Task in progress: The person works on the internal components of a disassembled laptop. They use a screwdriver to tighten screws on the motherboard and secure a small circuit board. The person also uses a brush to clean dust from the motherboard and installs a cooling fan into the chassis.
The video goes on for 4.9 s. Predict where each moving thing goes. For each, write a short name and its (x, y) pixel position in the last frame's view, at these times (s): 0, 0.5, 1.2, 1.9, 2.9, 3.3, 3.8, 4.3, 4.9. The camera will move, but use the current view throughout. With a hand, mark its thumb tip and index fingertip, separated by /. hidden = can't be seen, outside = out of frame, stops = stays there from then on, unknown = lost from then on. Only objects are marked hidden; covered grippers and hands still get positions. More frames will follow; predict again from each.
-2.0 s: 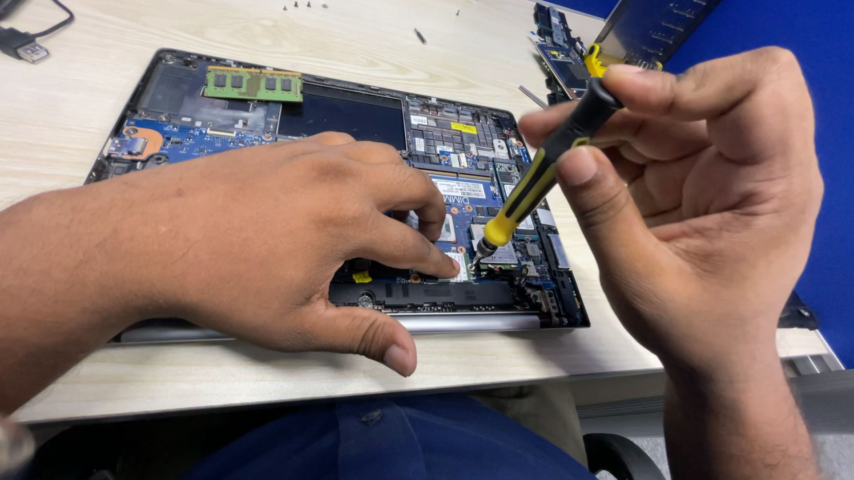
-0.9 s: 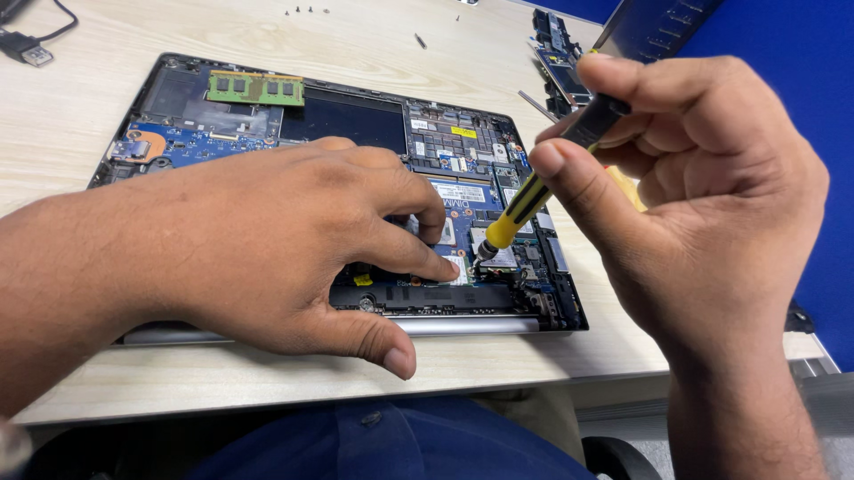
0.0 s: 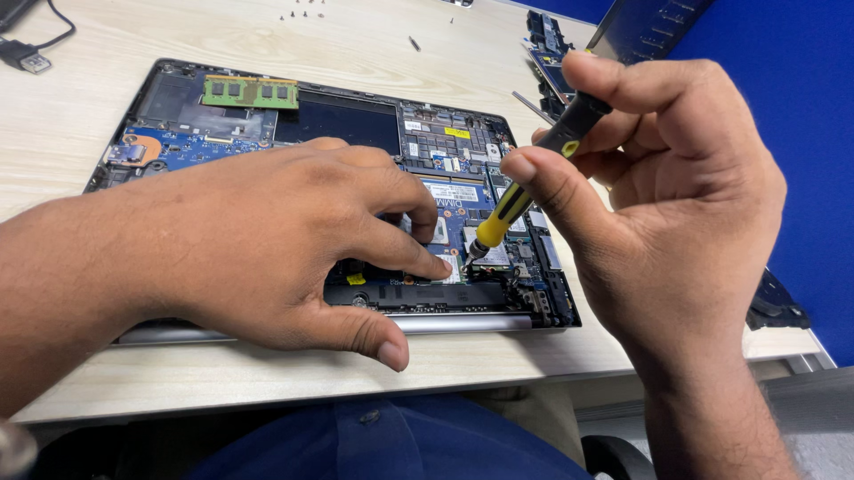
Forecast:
yellow and black screwdriver: (532, 180) (560, 153) (482, 144) (496, 136) (571, 114) (544, 114) (550, 119) (571, 117) (521, 128)
left hand: (401, 370)/(428, 270) (352, 199)/(371, 152) (343, 254)/(360, 124) (365, 207)/(366, 179) (351, 146)/(391, 120) (351, 146)/(388, 115) (353, 156)/(386, 117) (356, 154)/(389, 129) (361, 155)/(394, 111)
right hand: (515, 155)/(580, 88) (551, 156)/(650, 33) (503, 132)/(569, 80) (539, 115)/(592, 66) (649, 128)/(697, 71) (615, 135)/(678, 78) (613, 140)/(682, 80) (633, 136)/(704, 82) (606, 112)/(621, 95)

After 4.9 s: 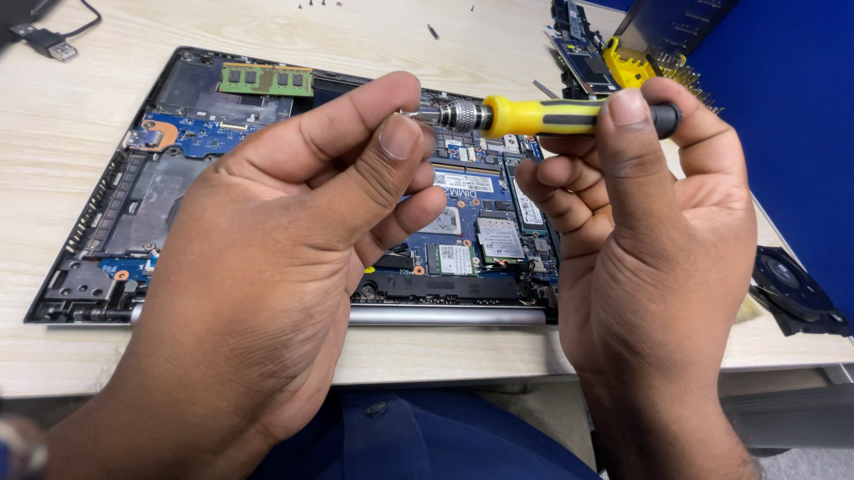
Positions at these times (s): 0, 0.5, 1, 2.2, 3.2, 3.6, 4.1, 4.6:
yellow and black screwdriver: (544, 117) (551, 115) (666, 144) (645, 194) (631, 193) (628, 192) (622, 187) (609, 167)
left hand: (387, 137)/(418, 95) (391, 135)/(411, 83) (407, 110)/(431, 81) (487, 279)/(491, 262) (466, 319)/(487, 261) (471, 324)/(490, 266) (479, 324)/(488, 266) (481, 328)/(490, 271)
right hand: (636, 101)/(649, 86) (648, 95)/(653, 83) (744, 129)/(748, 108) (705, 167)/(745, 136) (669, 167)/(742, 123) (665, 166)/(738, 122) (641, 184)/(745, 117) (613, 174)/(721, 69)

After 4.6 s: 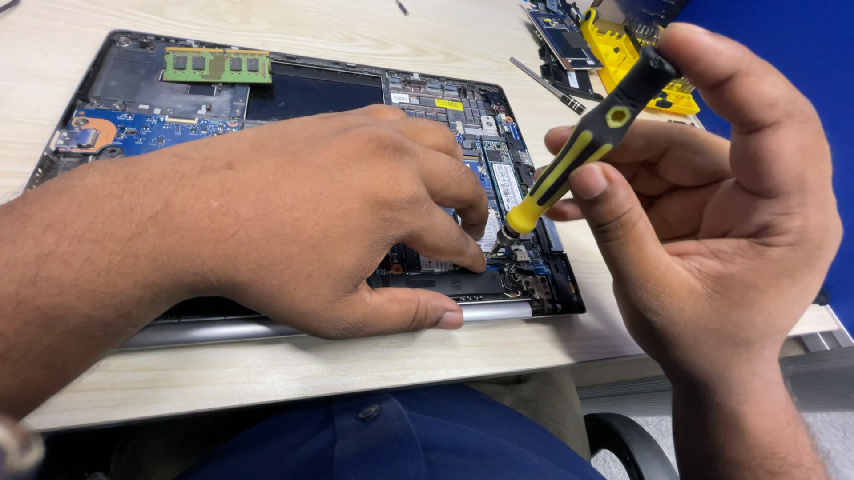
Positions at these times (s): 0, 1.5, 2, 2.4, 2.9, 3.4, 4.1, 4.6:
yellow and black screwdriver: (576, 153) (573, 153) (570, 155) (571, 156) (566, 166) (567, 165) (582, 184) (560, 169)
right hand: (580, 161)/(689, 43) (586, 142)/(678, 58) (586, 145)/(678, 67) (582, 137)/(678, 70) (573, 163)/(685, 70) (601, 147)/(695, 83) (577, 148)/(677, 72) (584, 145)/(673, 52)

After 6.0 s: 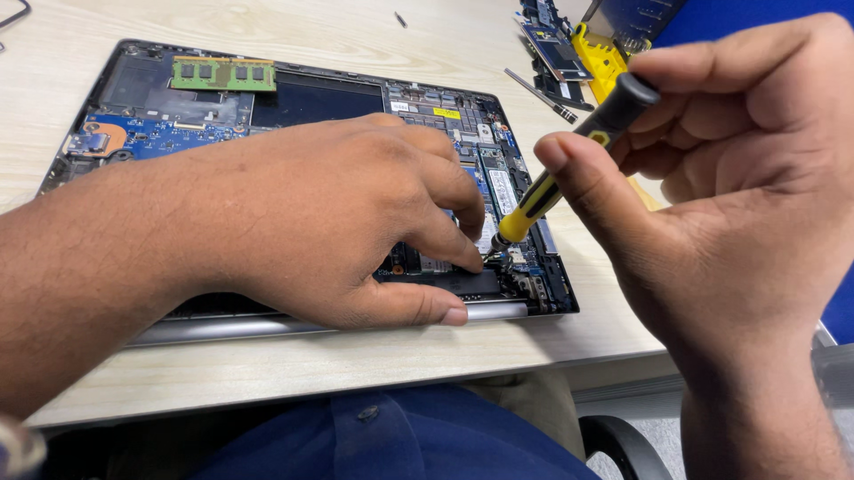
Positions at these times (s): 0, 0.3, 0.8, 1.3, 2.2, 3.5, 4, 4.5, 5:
yellow and black screwdriver: hidden hidden hidden hidden hidden hidden (628, 170) (539, 248) (539, 248)
wooden paintbrush with red tip: (646, 197) (646, 197) (646, 197) (646, 197) (646, 197) (646, 197) (646, 197) (635, 228) (685, 68)
left hand: (455, 326)/(462, 270) (453, 324)/(459, 266) (447, 324)/(456, 264) (448, 325)/(460, 269) (451, 326)/(462, 270) (455, 328)/(454, 267) (284, 150)/(324, 135) outside/(19, 19) (53, 44)/(162, 41)
right hand: (558, 143)/(662, 72) (551, 155)/(599, 35) (532, 157)/(593, 49) (552, 152)/(665, 84) (582, 163)/(604, 48) (508, 182)/(592, 42) (598, 164)/(609, 104) (607, 198)/(658, 162) (711, 36)/(702, 14)

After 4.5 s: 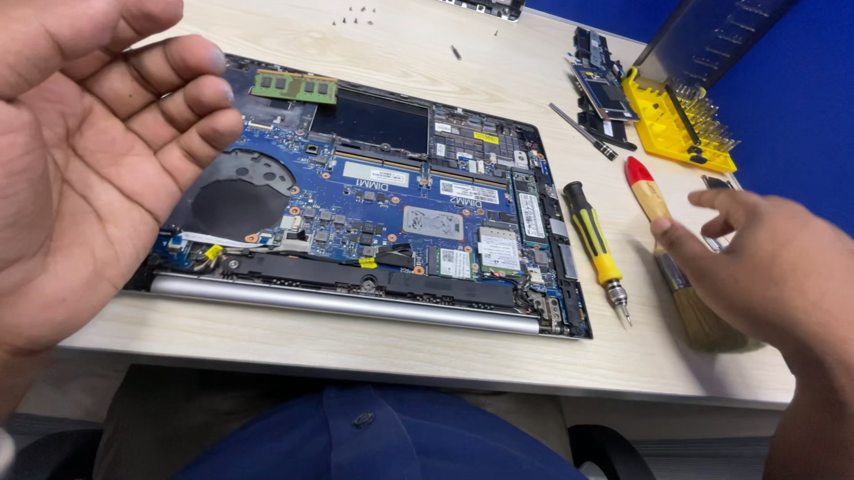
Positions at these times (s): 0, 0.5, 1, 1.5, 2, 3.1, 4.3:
wooden paintbrush with red tip: (674, 247) (739, 86) hidden hidden (598, 140) (699, 89) (731, 115)
left hand: (100, 16)/(178, 19) (227, 36)/(289, 43) (413, 137)/(408, 164) outside/(345, 75) (393, 91)/(335, 157) (249, 46)/(253, 107) (245, 38)/(277, 51)
right hand: (645, 224)/(698, 195) (759, 75)/(752, 56) (535, 258)/(637, 149) (650, 166)/(719, 97) (599, 166)/(674, 85) (694, 79)/(725, 57) (730, 81)/(704, 111)

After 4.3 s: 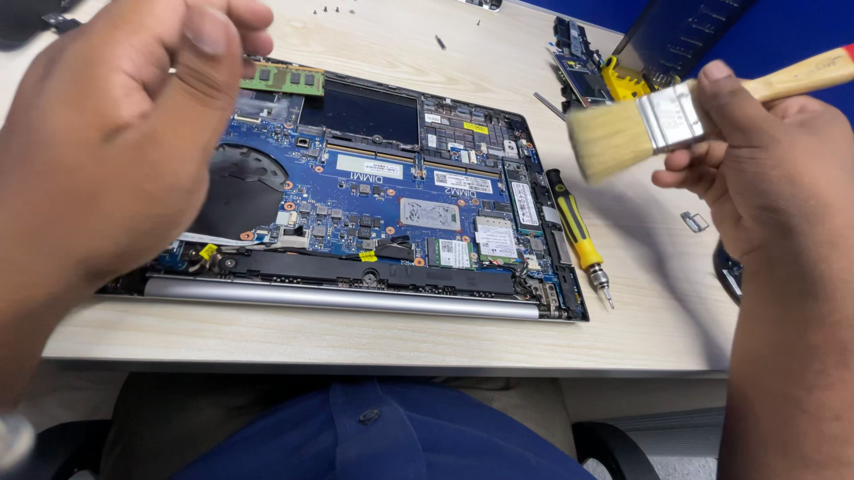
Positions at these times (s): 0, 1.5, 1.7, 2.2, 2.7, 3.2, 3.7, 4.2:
wooden paintbrush with red tip: (714, 107) (757, 86) (752, 107) (781, 111) (707, 244) (655, 268) stops
opened laptop with exposed motherboard: (350, 188) (350, 188) (350, 188) (350, 188) (350, 188) (350, 188) (350, 188) (342, 211)
left hand: (219, 31)/(255, 47) outside outside outside (277, 58)/(280, 27) (300, 145)/(300, 117) (227, 76)/(251, 62) (134, 119)/(116, 62)
right hand: (712, 75)/(687, 105) (829, 72)/(802, 95) (813, 88)/(788, 103) (835, 94)/(792, 112) (676, 251)/(672, 215) (696, 218)/(706, 194) (524, 276)/(603, 163) (476, 345)/(576, 202)

